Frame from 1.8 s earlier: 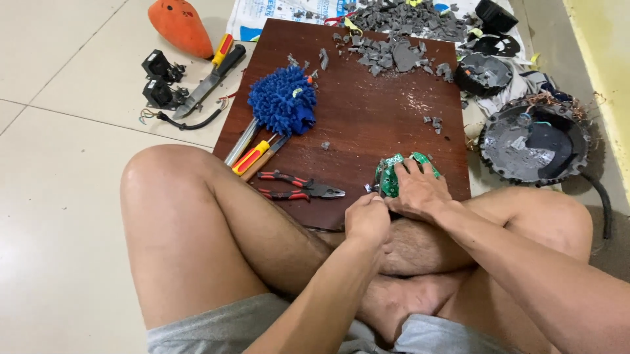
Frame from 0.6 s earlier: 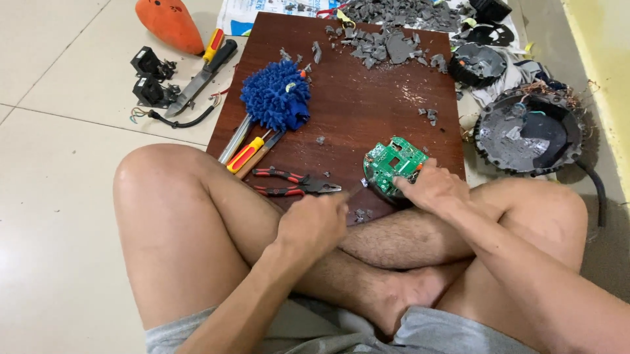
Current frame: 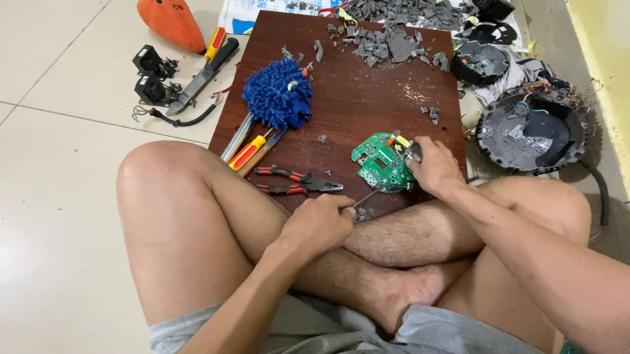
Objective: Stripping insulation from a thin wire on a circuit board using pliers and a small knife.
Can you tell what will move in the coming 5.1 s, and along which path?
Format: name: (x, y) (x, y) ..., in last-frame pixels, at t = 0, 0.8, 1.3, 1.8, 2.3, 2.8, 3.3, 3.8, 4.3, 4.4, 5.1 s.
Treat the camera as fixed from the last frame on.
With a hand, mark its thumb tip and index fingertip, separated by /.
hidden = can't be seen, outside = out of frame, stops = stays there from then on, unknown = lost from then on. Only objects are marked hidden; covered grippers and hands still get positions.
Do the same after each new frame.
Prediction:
green circuit board: (385, 163) (385, 180) (386, 180) (385, 181) (388, 183) (380, 179) (383, 182) (386, 186) (375, 185) (375, 187) (380, 186)
blue-handled screwdriver: (358, 203) (349, 183) (351, 181) (364, 181) (370, 184) (375, 187) (369, 176) (376, 179) (383, 181) (385, 185) (369, 188)
small orange component: (390, 142) (380, 162) (382, 160) (381, 162) (380, 162) (379, 159) (378, 162) stops
left hand: (346, 212)/(356, 208) (345, 193)/(352, 185) (341, 189)/(350, 186) (359, 189)/(364, 190) (364, 185)/(364, 186) (371, 199)/(377, 193) (358, 185)/(364, 182) (364, 176)/(361, 179) (423, 190)/(415, 181) (437, 232)/(410, 181) (361, 197)/(366, 195)
right hand: (411, 164)/(416, 140) (395, 163)/(391, 151) (400, 164)/(396, 152) (397, 165)/(394, 154) (399, 168)/(394, 156) (396, 170)/(393, 153) (396, 172)/(393, 156) (396, 171)/(393, 157) (395, 179)/(391, 160) (399, 180)/(391, 165) (396, 173)/(393, 159)

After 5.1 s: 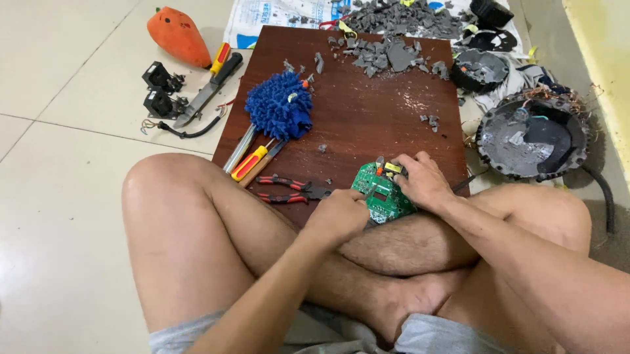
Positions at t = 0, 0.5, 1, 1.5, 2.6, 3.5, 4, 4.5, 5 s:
green circuit board: (382, 192) (382, 190) (391, 191) (379, 181) (392, 184) (385, 189) (384, 187) (384, 189) (380, 179)
blue-handled screwdriver: (367, 195) (369, 191) hidden hidden (302, 140) stops
red and black pliers: (300, 191) (300, 191) (300, 191) (300, 191) (306, 189) (364, 171) (366, 172) (354, 192) (385, 178)
small orange component: (379, 171) (378, 170) (380, 170) (381, 165) (393, 162) hidden hidden hidden hidden
left hand: (360, 204)/(366, 201) (361, 198)/(365, 194) (365, 188)/(365, 197) (385, 214)/(378, 190) (293, 193)/(290, 179) (347, 184)/(337, 169) (356, 178)/(343, 164) (371, 184)/(361, 193) (378, 171)/(391, 181)
right hand: (398, 180)/(395, 165) (397, 179)/(393, 164) (398, 178)/(395, 164) (399, 178)/(397, 162) (409, 176)/(410, 159) (399, 180)/(402, 163) stops

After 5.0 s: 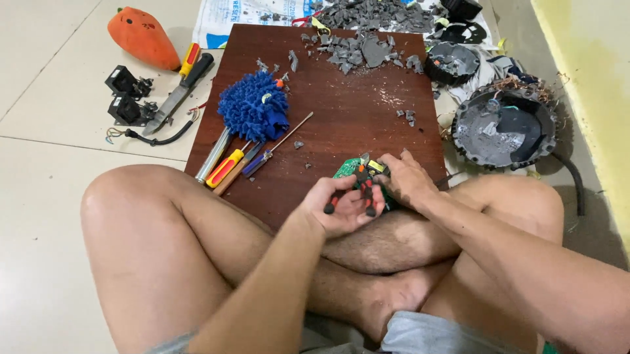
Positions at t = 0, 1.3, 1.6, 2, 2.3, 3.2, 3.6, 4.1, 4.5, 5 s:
red and black pliers: (361, 184) (338, 179) (345, 177) (352, 202) (364, 199) (321, 193) (312, 188) stops
small orange component: hidden (360, 165) (361, 165) hidden hidden hidden hidden (398, 165) (401, 158) (474, 130)
left hand: (356, 174)/(370, 184) (319, 184)/(311, 172) (336, 188)/(326, 185) (368, 186)/(359, 190) (367, 184)/(368, 195) (328, 204)/(326, 210) (320, 198)/(321, 202) (321, 197)/(320, 201) (321, 199)/(321, 205) (320, 202)/(320, 210)
right hand: (380, 180)/(378, 164) (370, 178)/(378, 164) (373, 181)/(378, 165) (377, 183)/(379, 166) (380, 181)/(384, 167) (385, 170)/(382, 166) (387, 163)/(384, 162) (399, 149)/(390, 162) (404, 157)/(394, 151) (479, 119)/(477, 126)

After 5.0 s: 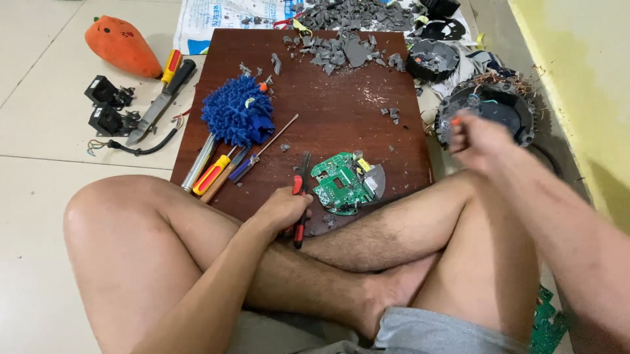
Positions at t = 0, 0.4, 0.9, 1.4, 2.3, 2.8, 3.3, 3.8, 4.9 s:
green circuit board: (345, 183) (345, 183) (345, 183) (342, 193) (348, 194) (357, 193) (350, 186) (348, 193) (342, 199)
red and black pliers: (299, 190) (301, 187) (302, 180) (320, 169) (330, 172) (342, 185) (352, 185) (329, 169) (317, 171)
small orange component: (457, 121) (554, 90) hidden hidden hidden hidden hidden hidden hidden
left hand: (308, 200)/(308, 209) (307, 199)/(305, 206) (304, 196)/(297, 196) (305, 177)/(300, 160) (324, 182)/(313, 185) (342, 173)/(345, 185) (347, 171)/(348, 182) (310, 176)/(304, 160) (313, 183)/(315, 161)
right hand: (461, 111)/(460, 118) (553, 95)/(548, 88) (481, 116)/(473, 111) (361, 183)/(361, 163) (364, 191)/(361, 170) (365, 184)/(366, 164) (369, 183)/(365, 166) (354, 187)/(363, 168) (352, 188)/(362, 170)

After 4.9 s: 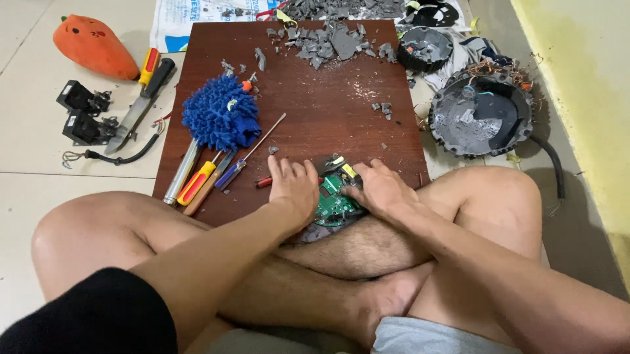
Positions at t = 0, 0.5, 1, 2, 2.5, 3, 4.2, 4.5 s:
green circuit board: (336, 200) (336, 198) (336, 192) (339, 194) (333, 197) (339, 195) (367, 150) (368, 144)
red and black pliers: (308, 172) (317, 169) (323, 198) (336, 175) (327, 165) (302, 179) (306, 190) (301, 212)
small yellow-taped coil: (338, 160) (335, 160) hidden hidden hidden (337, 155) (335, 147) (342, 183)
left hand: (304, 185)/(306, 162) (304, 179)/(311, 158) (335, 192)/(319, 199) (329, 195)/(314, 181) (311, 175)/(308, 168) (306, 173)/(299, 155) (317, 189)/(313, 172) (313, 213)/(310, 199)
right hand: (345, 188)/(355, 169) (345, 188)/(354, 169) (347, 191)/(351, 176) (350, 193)/(355, 175) (349, 193)/(356, 175) (346, 188)/(353, 166) (378, 156)/(397, 145) (343, 194)/(338, 167)

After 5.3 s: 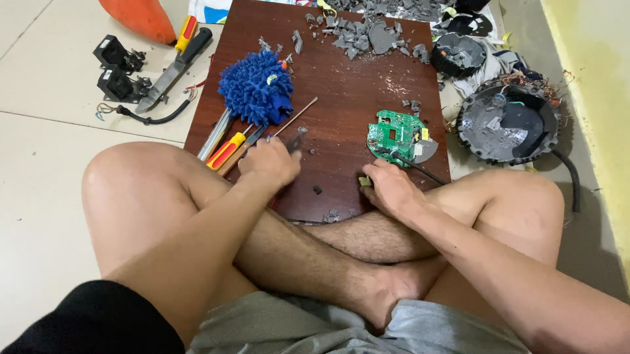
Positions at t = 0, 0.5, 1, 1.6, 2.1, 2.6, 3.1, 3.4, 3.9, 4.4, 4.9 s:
red and black pliers: (287, 152) (285, 167) stops
small wooden-handled knife: (241, 150) (241, 150) (252, 182) (271, 139) (340, 193) (327, 245) stops
blue chenille duster mitt: (256, 88) (256, 88) (256, 88) (256, 88) (280, 98) stops
small yellow-taped coil: (365, 181) (361, 181) (363, 180) (368, 167) (398, 161) (377, 169) (371, 170) stops
left hand: (289, 152)/(269, 144) (249, 143)/(240, 151) (258, 155)/(246, 151) (264, 143)/(257, 145) (343, 170)/(343, 168) (349, 197)/(355, 204) (349, 200)/(354, 205) (349, 201)/(353, 207) (350, 202)/(354, 211) (349, 203)/(354, 211) (349, 197)/(357, 204)
right hand: (363, 190)/(365, 177) (364, 190)/(363, 176) (362, 191)/(367, 175) (365, 175)/(367, 164) (403, 159)/(397, 154) (380, 170)/(372, 167) (373, 174)/(366, 166) (373, 174)/(366, 168) (379, 171)/(367, 166) (376, 171)/(365, 166) (376, 171)/(361, 164)

